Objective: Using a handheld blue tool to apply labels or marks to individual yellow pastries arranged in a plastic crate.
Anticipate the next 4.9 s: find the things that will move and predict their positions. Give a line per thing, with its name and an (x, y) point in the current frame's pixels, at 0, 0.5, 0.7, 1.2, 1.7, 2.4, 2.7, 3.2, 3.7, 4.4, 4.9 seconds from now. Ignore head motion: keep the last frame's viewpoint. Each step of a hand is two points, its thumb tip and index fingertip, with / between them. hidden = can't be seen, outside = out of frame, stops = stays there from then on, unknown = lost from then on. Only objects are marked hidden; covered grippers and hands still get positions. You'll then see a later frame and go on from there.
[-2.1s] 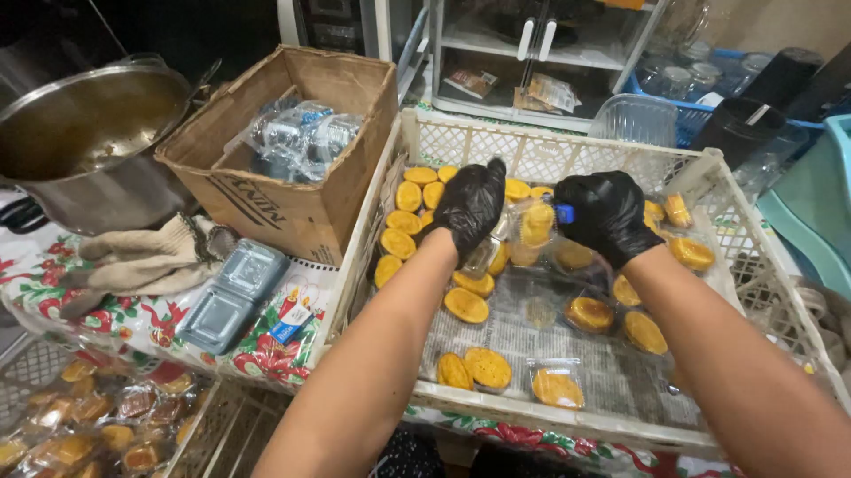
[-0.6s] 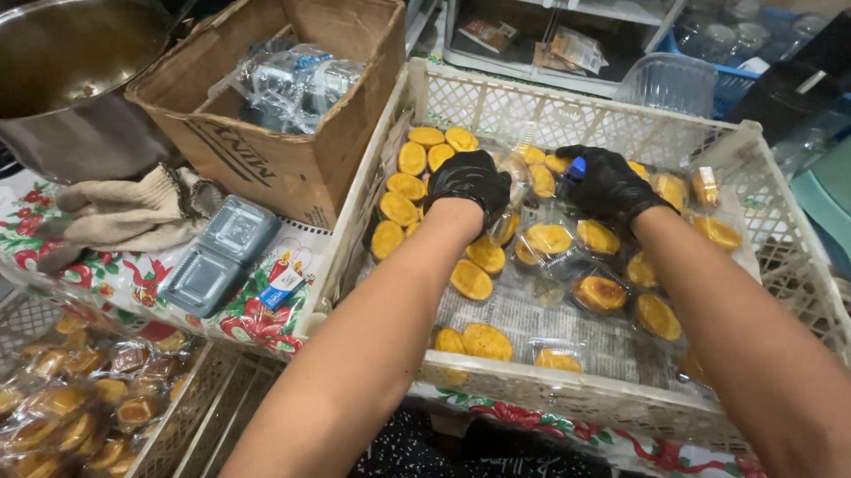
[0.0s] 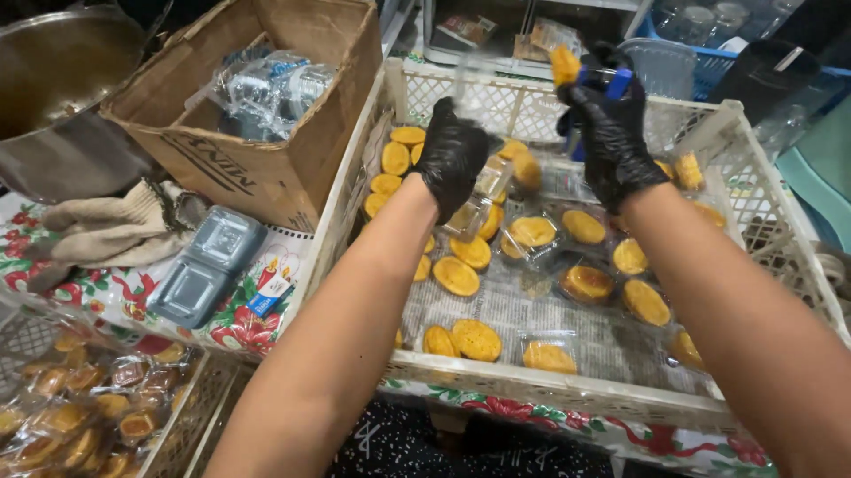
blue stapler: (614, 88) (569, 115) (573, 114) (536, 151) (545, 164) (565, 109) (577, 138) (561, 140) (543, 132) (585, 135) (612, 104)
oval yellow pastry: (565, 64) (524, 93) (500, 123) (497, 156) (520, 180) (517, 171) (531, 182) (523, 300) stops
clear plastic clamshell: (472, 90) (529, 87) (508, 122) (497, 166) (523, 182) (520, 170) (531, 183) (523, 301) stops
oval yellow pastry: hidden hidden hidden hidden hidden hidden hidden hidden hidden (521, 140) (499, 136)
clear plastic clamshell: hidden hidden hidden hidden hidden hidden hidden hidden hidden (512, 139) (527, 122)
left hand: (480, 125)/(471, 105) (533, 140)/(528, 113) (506, 81)/(511, 111) (516, 133)/(500, 137) (538, 156)/(537, 154) (515, 156)/(517, 159) (502, 140)/(470, 148) (487, 170)/(446, 152) (452, 115)/(448, 149) (508, 149)/(491, 101) (519, 100)/(519, 106)
right hand: (562, 88)/(595, 43) (518, 108)/(538, 90) (517, 120)/(525, 121) (531, 157)/(538, 147) (546, 177)/(547, 162) (516, 123)/(515, 117) (545, 165)/(543, 158) (547, 153)/(544, 147) (507, 138)/(528, 147) (535, 144)/(544, 125) (548, 123)/(562, 110)

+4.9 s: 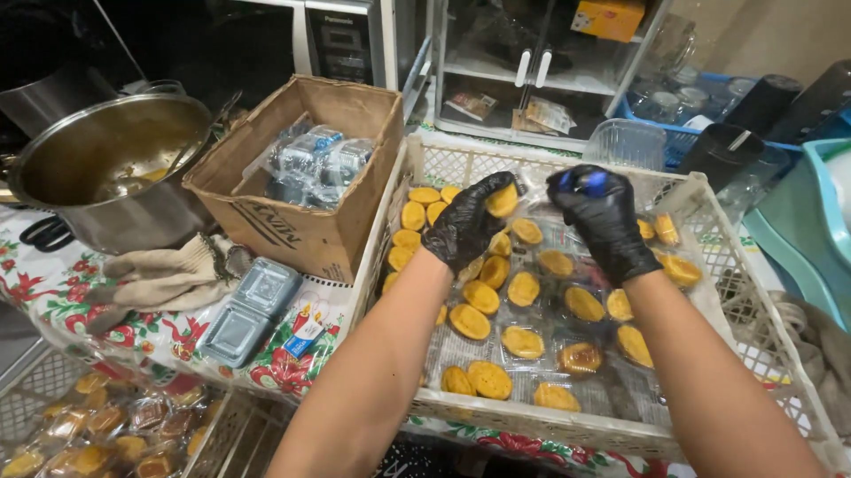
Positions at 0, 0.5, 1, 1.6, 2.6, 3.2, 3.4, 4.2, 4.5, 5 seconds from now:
blue stapler: (592, 182) (535, 216) (526, 227) (524, 223) (574, 170) (570, 176) (571, 171) (532, 201) (533, 213) (556, 191)
oval yellow pastry: (501, 200) (510, 224) (505, 233) hidden hidden hidden hidden hidden hidden hidden
clear plastic clamshell: (524, 191) (514, 227) (508, 234) hidden hidden hidden hidden hidden hidden hidden
oval yellow pastry: hidden hidden hidden hidden (542, 181) (528, 172) (506, 176) (513, 198) (483, 186) (523, 277)
clear plastic clamshell: hidden hidden hidden hidden (477, 164) (531, 165) (522, 178) (516, 209) (477, 184) (523, 277)
left hand: (517, 173)/(517, 176) (521, 208)/(528, 206) (496, 184)/(493, 213) (480, 187)/(470, 208) (461, 173)/(453, 193) (519, 172)/(524, 170) (511, 167)/(509, 170) (521, 180)/(507, 202) (492, 170)/(464, 185) (525, 245)/(499, 246)
right hand: (541, 194)/(553, 185) (538, 230)/(535, 216) (502, 268)/(496, 197) (508, 248)/(509, 207) (536, 176)/(547, 174) (528, 172)/(539, 164) (532, 185)/(534, 171) (532, 208)/(533, 209) (524, 226)/(523, 206) (551, 198)/(552, 189)

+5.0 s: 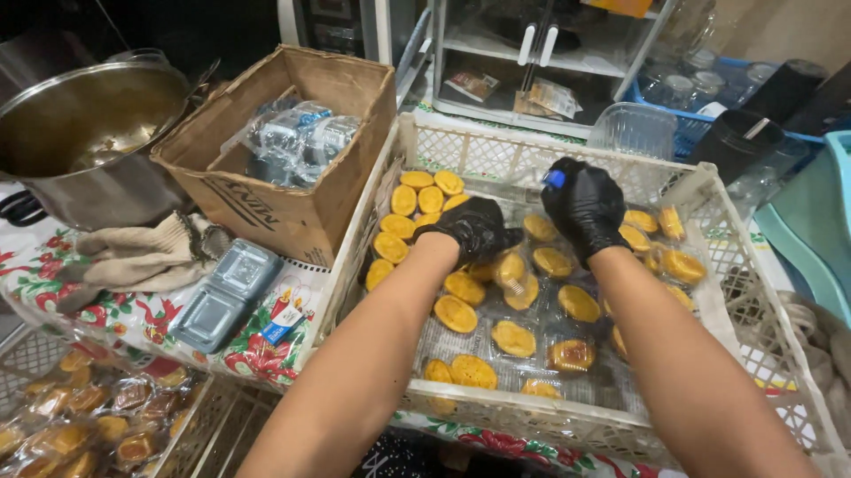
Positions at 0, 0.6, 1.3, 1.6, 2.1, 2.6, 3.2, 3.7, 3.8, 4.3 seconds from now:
blue stapler: (555, 179) (526, 201) (551, 181) (539, 196) (512, 227) (534, 195) (546, 177) (534, 193) (525, 194) (531, 177)
oval yellow pastry: (511, 270) (501, 293) stops
clear plastic clamshell: (511, 270) (502, 294) stops
oval yellow pastry: hidden (508, 242) (508, 242) (508, 242) (501, 247) (517, 200) (503, 178) (486, 176) (490, 183) (482, 178)
clear plastic clamshell: hidden (492, 183) (507, 190) (447, 123) (456, 150) (466, 178) (510, 175) (491, 179) (489, 182) (485, 174)
left hand: (518, 235)/(492, 235) (502, 204)/(480, 170) (515, 193)/(510, 181) (480, 163)/(486, 178) (476, 185)/(470, 202) (485, 186)/(503, 166) (507, 154)/(514, 161) (497, 156)/(484, 158) (512, 168)/(500, 165) (494, 145)/(471, 164)
right hand: (549, 186)/(551, 177) (515, 195)/(510, 184) (533, 180)/(531, 153) (521, 219)/(522, 209) (513, 265)/(504, 234) (518, 216)/(527, 200) (502, 182)/(512, 170) (526, 195)/(527, 181) (522, 203)/(525, 188) (504, 200)/(513, 176)

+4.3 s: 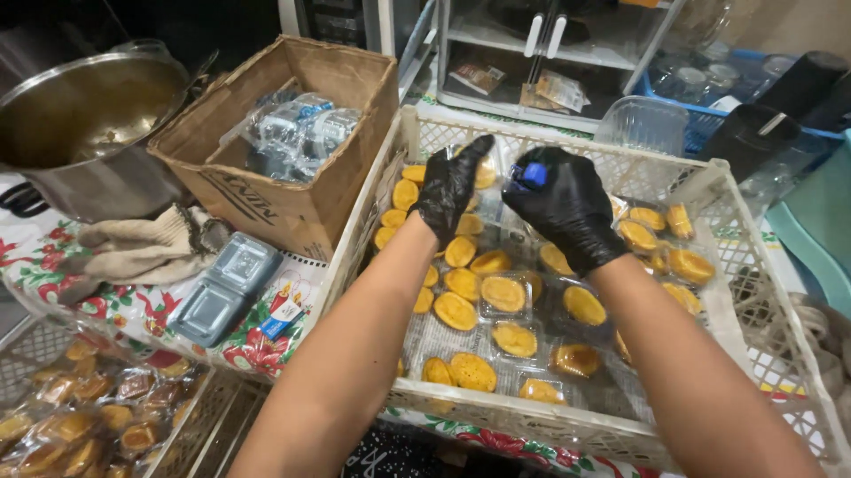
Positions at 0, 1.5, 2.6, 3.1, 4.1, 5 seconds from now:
blue stapler: (533, 174) (573, 163) (547, 193) (533, 190) (576, 218) (466, 278)
oval yellow pastry: (484, 174) (489, 348) stops
clear plastic clamshell: (487, 170) (489, 349) stops
oval yellow pastry: (489, 263) (541, 170) (512, 190) (510, 191) hidden hidden
clear plastic clamshell: hidden (474, 157) (515, 207) (508, 197) hidden hidden
left hand: (496, 140)/(473, 159) (441, 157)/(445, 157) (533, 181)/(523, 179) (533, 172)/(522, 176) (259, 249)/(239, 234) (225, 299)/(149, 292)
right hand: (505, 197)/(515, 172) (540, 186)/(546, 171) (539, 209)/(543, 199) (533, 205)/(535, 202) (555, 254)/(562, 221) (467, 303)/(462, 278)

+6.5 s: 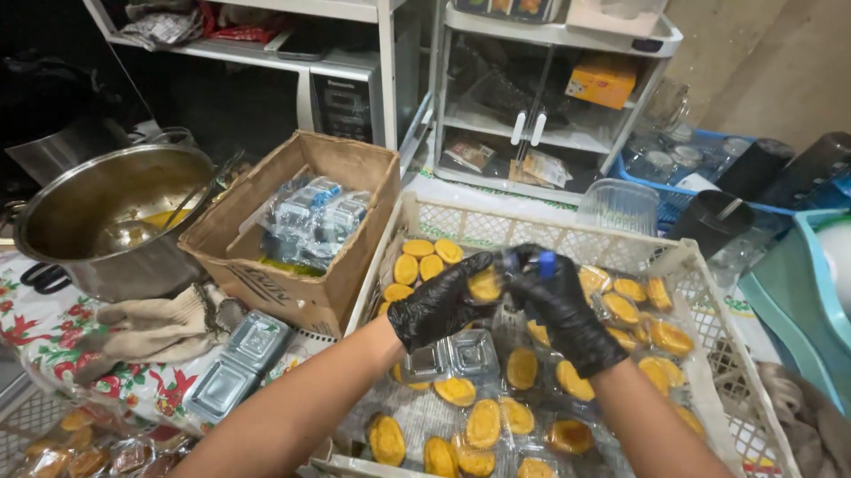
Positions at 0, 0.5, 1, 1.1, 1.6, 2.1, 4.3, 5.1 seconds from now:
blue stapler: (545, 264) (508, 301) (553, 275) (558, 269) (457, 376) (441, 392) (541, 281) (470, 422)
stack of clear clamshells: (449, 356) (449, 356) (452, 360) (448, 355) (444, 326) (458, 324) (457, 332) (456, 333)
clear plastic clamshell: (492, 276) (483, 291) hidden hidden hidden hidden hidden hidden
oval yellow pastry: (455, 389) (455, 389) (455, 389) (455, 389) (455, 389) (439, 420) (575, 266) hidden
left hand: (494, 258)/(502, 262) (509, 302)/(505, 269) (457, 367)/(473, 321) (459, 359)/(464, 312) (435, 316)/(434, 302) (461, 291)/(437, 303) (457, 328)/(449, 287) (469, 314)/(461, 295)
right hand: (503, 275)/(507, 259) (504, 311)/(503, 293) (519, 270)/(524, 287) (522, 266)/(526, 283) (457, 407)/(461, 386) (451, 416)/(443, 393) (500, 273)/(506, 293) (502, 453)/(487, 422)

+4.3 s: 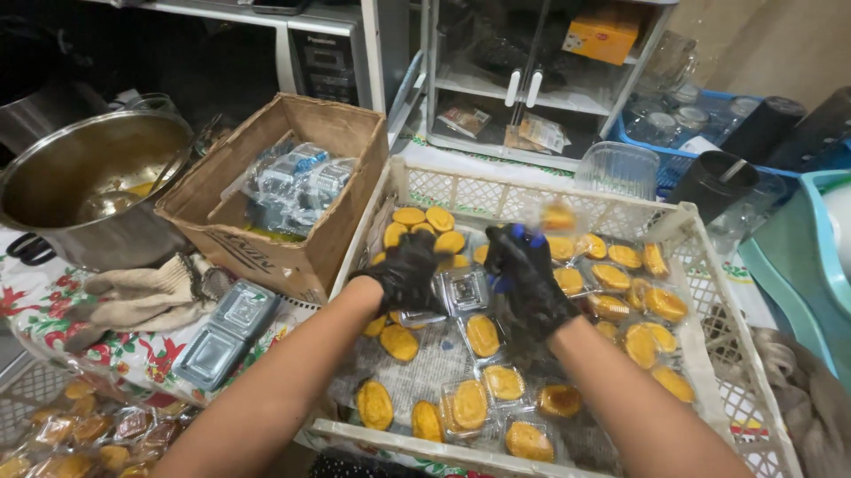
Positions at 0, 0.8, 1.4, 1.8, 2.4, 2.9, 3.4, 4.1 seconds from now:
blue stapler: (529, 240) (457, 382) (440, 396) (523, 228) (537, 223) (501, 248) (428, 377) (429, 358)
stack of clear clamshells: (447, 295) (444, 295) (452, 288) (452, 288) (452, 288) (452, 288) (470, 297) (461, 296)
oval yellow pastry: hidden (454, 414) (470, 429) (459, 235) (455, 236) (465, 244) hidden hidden
clear plastic clamshell: hidden hidden hidden (442, 215) (458, 233) (465, 244) hidden hidden
oval yellow pastry: (427, 421) (427, 421) (427, 421) (427, 421) (427, 421) (427, 421) (427, 421) (428, 392)
left hand: (448, 292)/(440, 251) (458, 276)/(451, 258) (458, 248)/(451, 254) (444, 241)/(438, 189) (470, 217)/(478, 207) (444, 221)/(476, 227) (489, 291)/(479, 265) (459, 333)/(471, 287)
right hand: (488, 233)/(494, 253) (487, 411)/(475, 382) (460, 417)/(445, 389) (472, 241)/(481, 216) (482, 222)/(487, 224) (490, 243)/(499, 254) (431, 393)/(437, 377) (439, 383)/(426, 368)

